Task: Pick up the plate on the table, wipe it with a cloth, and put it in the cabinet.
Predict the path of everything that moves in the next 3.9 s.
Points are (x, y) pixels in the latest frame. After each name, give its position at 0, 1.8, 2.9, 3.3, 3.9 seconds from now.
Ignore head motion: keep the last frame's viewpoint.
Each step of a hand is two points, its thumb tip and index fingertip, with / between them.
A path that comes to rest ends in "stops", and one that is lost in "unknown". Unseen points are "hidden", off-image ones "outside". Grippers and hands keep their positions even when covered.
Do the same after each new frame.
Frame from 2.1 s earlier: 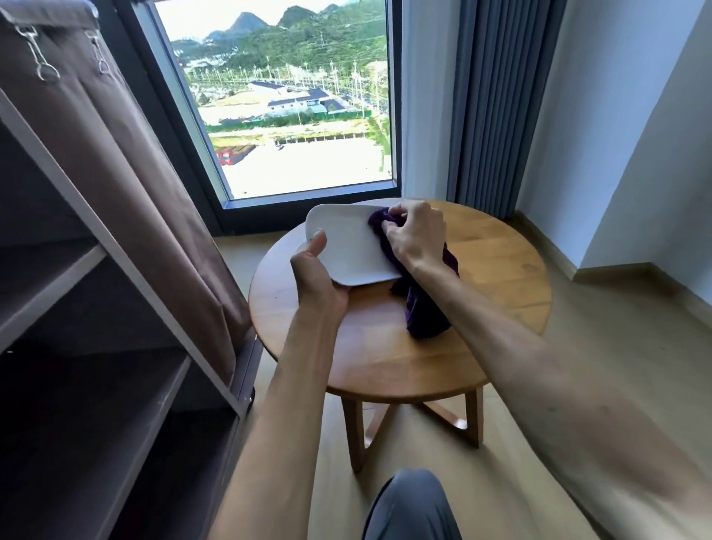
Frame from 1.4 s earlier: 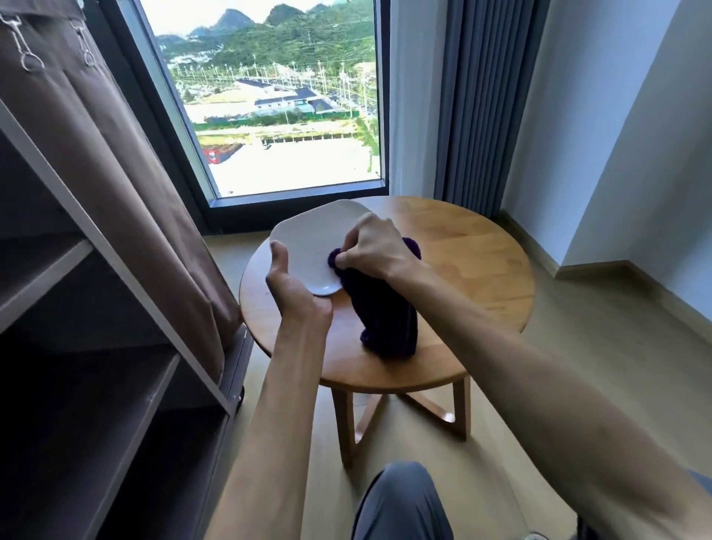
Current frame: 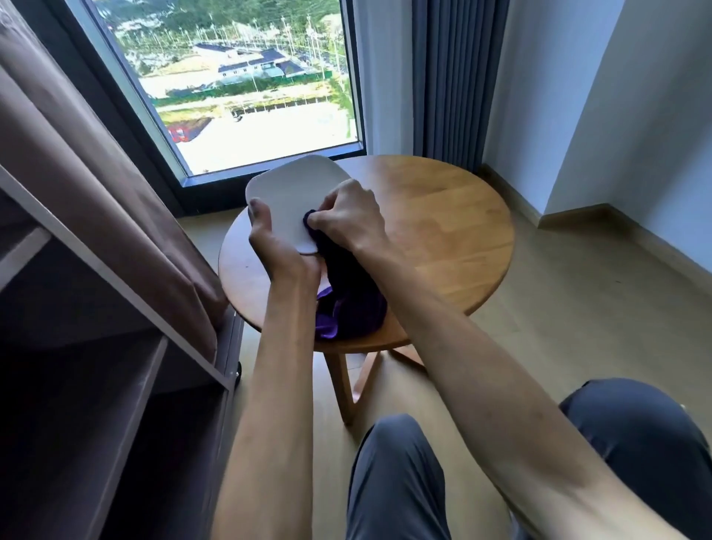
white oblong plate: (298, 203) (327, 187) (357, 196) (339, 200) (288, 182)
purple cloth: (348, 284) (379, 208) (371, 240) (368, 240) (350, 233)
left hand: (261, 198)/(281, 191) (286, 191)/(293, 182) (315, 212)/(321, 209) (315, 221)/(300, 209) (292, 215)/(267, 197)
right hand: (315, 225)/(322, 227) (369, 189)/(375, 182) (372, 214)/(377, 211) (360, 211)/(364, 213) (343, 222)/(349, 211)

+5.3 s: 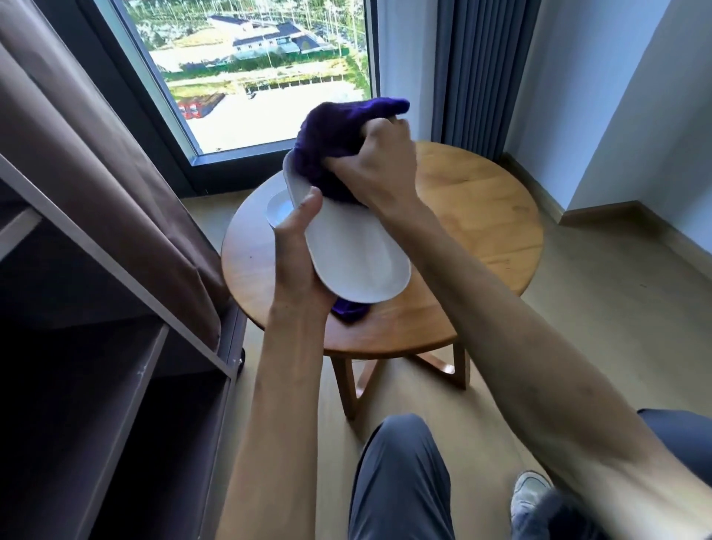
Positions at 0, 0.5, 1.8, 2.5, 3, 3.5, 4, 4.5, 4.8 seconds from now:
white oblong plate: (347, 226) (343, 243) (339, 216) (359, 189) (311, 186) (293, 174) (256, 168) outside outside
purple cloth: (334, 145) (362, 175) (413, 217) (391, 231) (382, 224) (392, 250) (364, 271) stops
left hand: (322, 197)/(349, 181) (325, 230)/(336, 215) (274, 192)/(308, 177) (331, 217)/(326, 194) (277, 169)/(271, 175) (246, 185)/(236, 195) (203, 203)/(158, 186) outside outside
right hand: (323, 157)/(349, 156) (332, 168)/(388, 129) (381, 199)/(375, 197) (386, 189)/(381, 194) (364, 180)/(368, 175) (433, 192)/(434, 179) (350, 154)/(352, 142) (5, 190)/(48, 182) outside

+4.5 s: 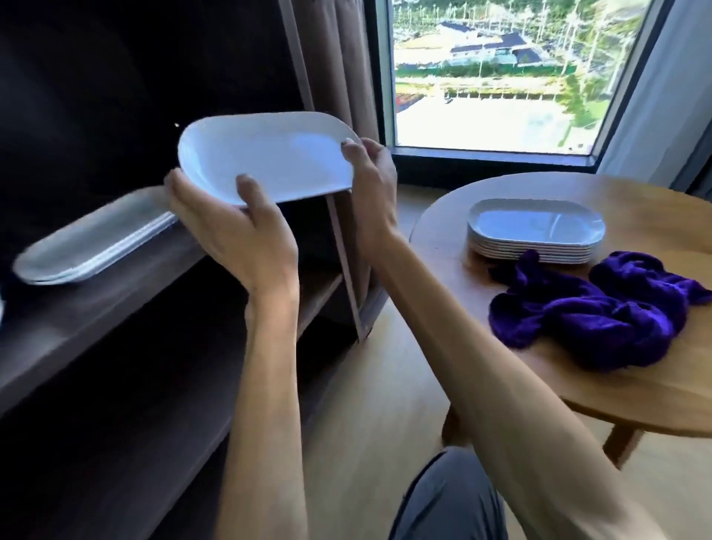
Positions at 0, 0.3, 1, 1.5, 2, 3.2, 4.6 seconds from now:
white oblong plate: (270, 157) (105, 184) (81, 223) (73, 224) (182, 207) stops
left hand: (238, 178)/(187, 168) (89, 199)/(14, 213) (71, 231)/(32, 256) (89, 244)/(54, 264) (430, 185)/(430, 173) (474, 232)/(481, 233) (496, 208)/(510, 209)
right hand: (344, 144)/(352, 145) (194, 169)/(215, 150) (167, 192)/(176, 190) (160, 179)/(180, 195) (409, 210)/(411, 197) (553, 275)/(567, 279) (553, 270)/(567, 279)

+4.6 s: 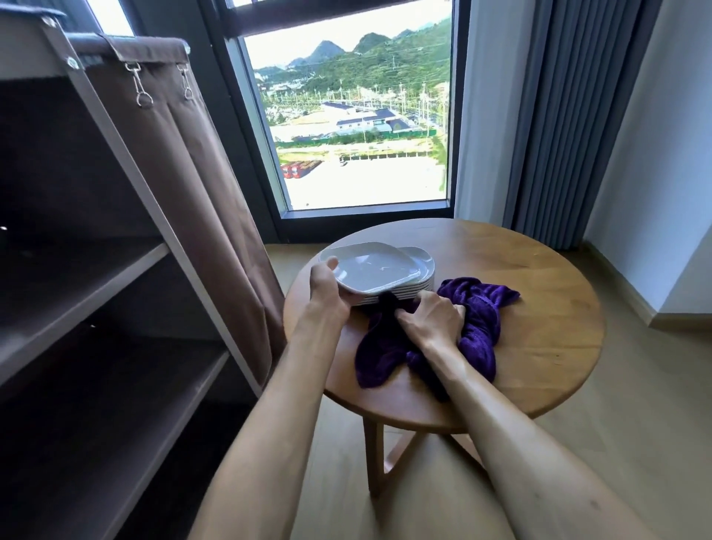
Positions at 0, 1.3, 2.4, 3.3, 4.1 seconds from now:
purple cloth: (439, 334) (441, 332) (435, 332) (350, 357) (395, 328)
white oblong plate: (370, 268) (372, 272) (371, 293) (395, 297) (386, 317)
left hand: (337, 262)/(349, 261) (340, 269)/(355, 270) (332, 297)/(349, 288) (306, 310)/(349, 298) (347, 311)/(351, 303)
right hand: (400, 305)/(414, 309) (397, 303)/(415, 310) (438, 315)/(444, 311) (331, 314)/(332, 307) (434, 287)/(440, 274)

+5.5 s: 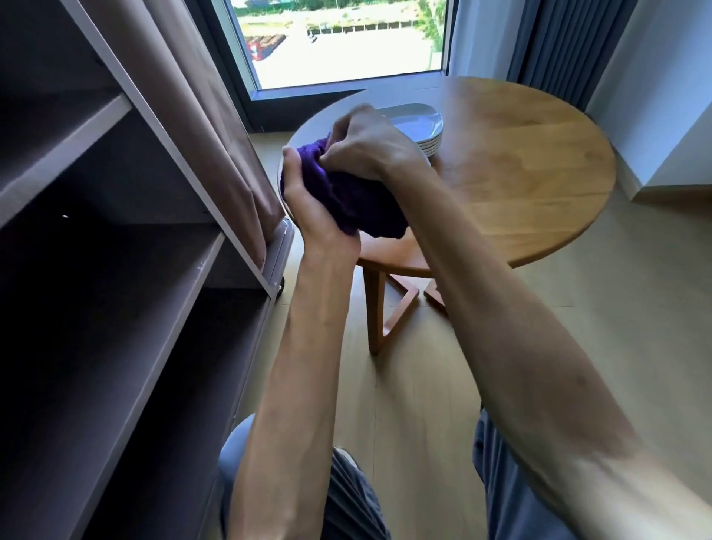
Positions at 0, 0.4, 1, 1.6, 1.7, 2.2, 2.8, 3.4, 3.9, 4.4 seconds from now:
purple cloth: (356, 195) (375, 207) (408, 171) (360, 197) (358, 198) (356, 202) (364, 201) (394, 210) (403, 202) (409, 197)
white oblong plate: hidden (356, 175) (394, 195) (388, 189) (387, 185) (376, 185) (374, 186) (375, 190) (374, 194) (375, 197)
right hand: (324, 159)/(329, 154) (377, 187)/(382, 176) (429, 138)/(432, 125) (343, 166)/(340, 148) (339, 171)/(336, 152) (343, 189)/(343, 166) (355, 192)/(358, 167) (402, 186)/(407, 164) (415, 182)/(421, 164) (423, 174)/(430, 159)

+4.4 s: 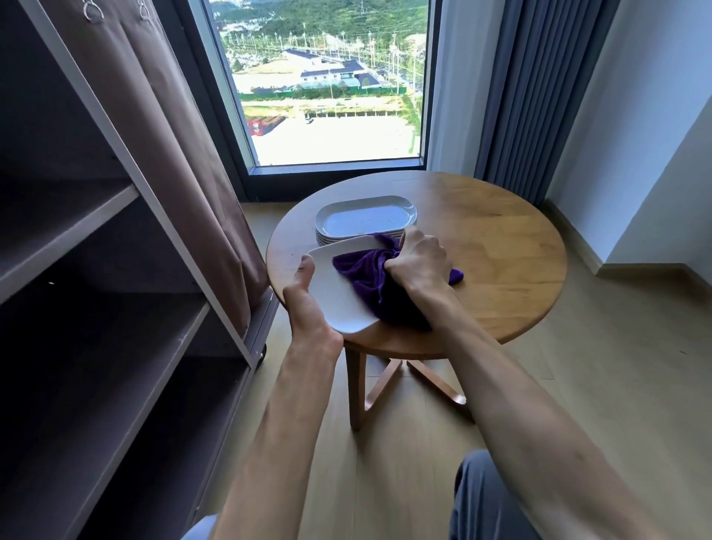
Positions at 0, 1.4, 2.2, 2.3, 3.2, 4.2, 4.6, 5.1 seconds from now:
purple cloth: (386, 281) (419, 251) (385, 253) (383, 257) (393, 242) (374, 253) (378, 254) (381, 254)
white oblong plate: (354, 283) (314, 251) (326, 236) (324, 238) (352, 244) (353, 244) (363, 232) (347, 235)
left hand: (315, 255)/(327, 253) (278, 262)/(289, 249) (298, 261)/(308, 245) (298, 259)/(306, 246) (315, 247)/(310, 233) (329, 254)/(335, 238) (330, 256)/(318, 239) (353, 263)/(337, 253)
right hand: (398, 261)/(405, 248) (448, 208)/(439, 209) (342, 244)/(400, 240) (346, 251)/(399, 240) (400, 219)/(404, 224) (373, 231)/(376, 235) (386, 236)/(390, 237) (385, 242)/(392, 242)

